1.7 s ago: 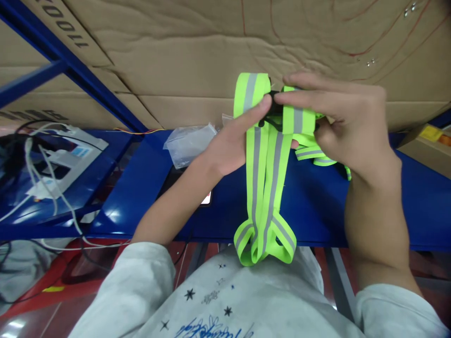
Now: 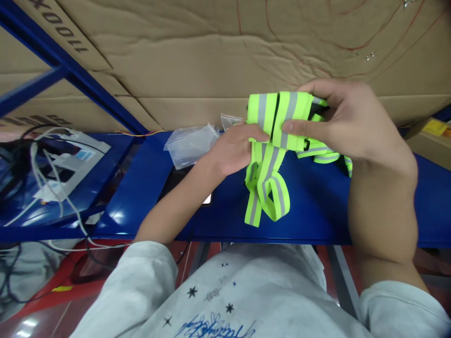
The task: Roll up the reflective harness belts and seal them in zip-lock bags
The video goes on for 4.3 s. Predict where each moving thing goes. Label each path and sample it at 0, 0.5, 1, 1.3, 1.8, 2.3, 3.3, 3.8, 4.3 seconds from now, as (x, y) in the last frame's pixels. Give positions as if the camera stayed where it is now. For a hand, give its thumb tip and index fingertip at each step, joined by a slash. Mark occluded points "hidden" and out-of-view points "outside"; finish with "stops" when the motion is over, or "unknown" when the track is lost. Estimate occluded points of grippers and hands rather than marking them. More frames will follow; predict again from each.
neon reflective harness belt: (276, 131) (284, 120) (257, 119) (267, 123) (271, 120) (260, 111) (269, 109) (249, 116) (260, 128)
left hand: (277, 136)/(283, 130) (292, 149)/(302, 146) (256, 102)/(262, 104) (275, 133)/(271, 91) (267, 113)/(275, 104) (288, 147)/(283, 137) (285, 124)/(291, 130) (234, 74)/(268, 97) unknown
right hand: (278, 129)/(282, 115) (294, 118)/(297, 95) (279, 128)/(251, 117) (274, 129)/(273, 84) (272, 110)/(275, 91) (274, 107)/(275, 77) (293, 110)/(278, 70) (270, 135)/(258, 121) (263, 133)/(249, 93)

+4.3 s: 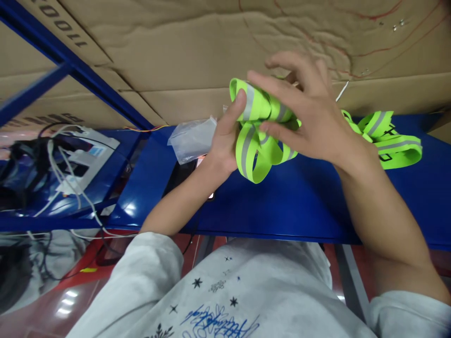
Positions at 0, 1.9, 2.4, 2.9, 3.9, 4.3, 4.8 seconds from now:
neon reflective harness belt: (261, 117) (247, 105) (252, 101) (255, 120) (311, 136) (317, 136) (347, 168)
clear zip-lock bag: hidden hidden hidden hidden (229, 124) (264, 141) (268, 173)
right hand: (264, 123)/(247, 76) (266, 111)/(243, 87) (266, 107)/(262, 69) (259, 134)/(251, 109) (305, 140)/(308, 127) (310, 141)/(313, 125) (353, 197)/(336, 145)

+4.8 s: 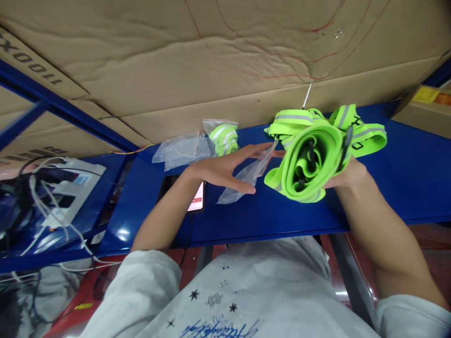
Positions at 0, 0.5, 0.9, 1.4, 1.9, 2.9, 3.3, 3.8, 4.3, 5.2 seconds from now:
neon reflective harness belt: (309, 161) (284, 157) (280, 149) (280, 155) (283, 144) (277, 173) (278, 174) (275, 171) (270, 171) (270, 169)
clear zip-lock bag: (247, 177) (250, 180) (250, 181) (250, 177) (246, 161) (235, 185) (236, 179) (237, 176) (236, 174) (236, 171)
left hand: (254, 195)/(275, 145) (265, 197)/(277, 162) (273, 199)/(284, 164) (263, 198)/(279, 151) (268, 175)/(265, 117) (264, 195)/(278, 148) (259, 187)/(278, 143) (258, 185)/(273, 143) (258, 182)/(258, 157) (267, 189)/(267, 151)
right hand: (316, 187)/(298, 143) (287, 173)/(273, 147) (286, 159)/(269, 148) (286, 163)/(269, 152) (280, 148)/(276, 138) (265, 172)/(261, 157) (266, 172)/(267, 164) (262, 165)/(266, 161) (263, 163)/(264, 163) (264, 164)/(264, 156)

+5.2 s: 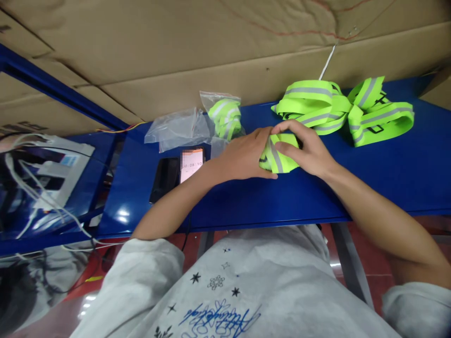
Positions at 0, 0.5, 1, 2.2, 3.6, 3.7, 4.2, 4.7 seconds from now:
neon reflective harness belt: (279, 153) (274, 144) (273, 152) (268, 147) (265, 157) (272, 164) (269, 162) (260, 162)
clear zip-lock bag: (240, 155) (247, 157) (240, 172) (247, 160) (265, 149) (271, 159) (267, 158) (260, 158)
left hand: (272, 175)/(275, 133) (271, 169)/(278, 113) (267, 179)/(280, 120) (277, 164)/(279, 105) (282, 163)/(292, 79) (279, 135)/(289, 113) (264, 128)/(278, 120) (244, 128)/(256, 110)
right hand: (273, 146)/(273, 137) (269, 148)/(273, 131) (268, 159)/(266, 137) (271, 141)/(262, 133) (284, 153)/(265, 157) (294, 143)/(273, 153) (273, 170)/(257, 137) (282, 150)/(279, 147)

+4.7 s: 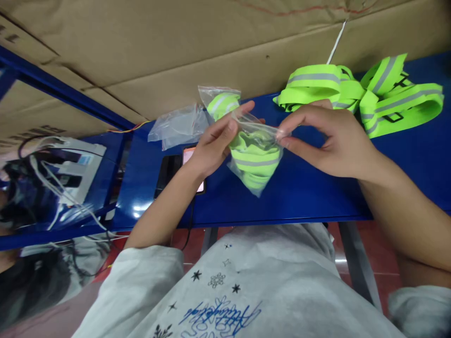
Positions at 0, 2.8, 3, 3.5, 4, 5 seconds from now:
neon reflective harness belt: (256, 160) (261, 182) (260, 181) (263, 182) (261, 185) (258, 195)
clear zip-lock bag: (256, 155) (258, 174) (258, 173) (260, 176) (258, 179) (255, 190)
left hand: (239, 124)/(253, 104) (245, 144)/(252, 149) (243, 144)/(252, 150) (247, 147)/(253, 152) (251, 153)/(254, 154) (253, 162)/(253, 163)
right hand: (278, 146)/(276, 142) (270, 143)/(278, 147) (271, 143)/(275, 143) (267, 146)/(274, 145) (265, 152)/(270, 153) (260, 162)/(263, 160)

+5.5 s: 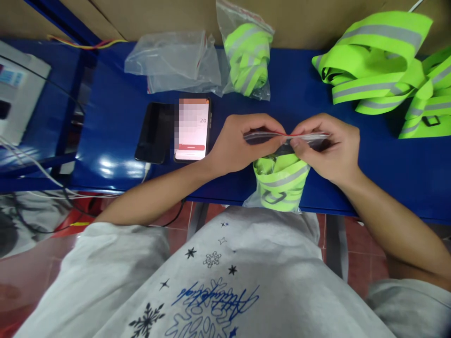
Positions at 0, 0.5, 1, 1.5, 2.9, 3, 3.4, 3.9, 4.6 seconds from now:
neon reflective harness belt: (280, 181) (284, 169) (291, 160) (304, 143) (296, 57) stops
clear zip-lock bag: (280, 174) (284, 161) (291, 153) (304, 137) (295, 52) stops
clear zip-lock bag: hidden hidden hidden hidden (310, 161) (285, 192) (286, 154) (293, 163) (293, 163)
neon reflective harness belt: (370, 62) (370, 62) (370, 62) (370, 62) (370, 62) (370, 62) (370, 62) (414, 38) (406, 150)
left hand: (286, 141)/(284, 139) (278, 122)/(279, 128) (280, 109)/(279, 118) (282, 137)/(281, 99) (264, 82)/(261, 72) (280, 104)/(272, 89) (268, 111)/(264, 114) (309, 97)/(315, 58) (295, 170)/(360, 138)
right hand: (290, 141)/(290, 140) (302, 125)/(300, 121) (323, 109)/(316, 107) (358, 80)/(345, 95) (335, 139)/(348, 93) (343, 139)/(325, 139) (347, 107)/(388, 45) outside outside/(436, 135)

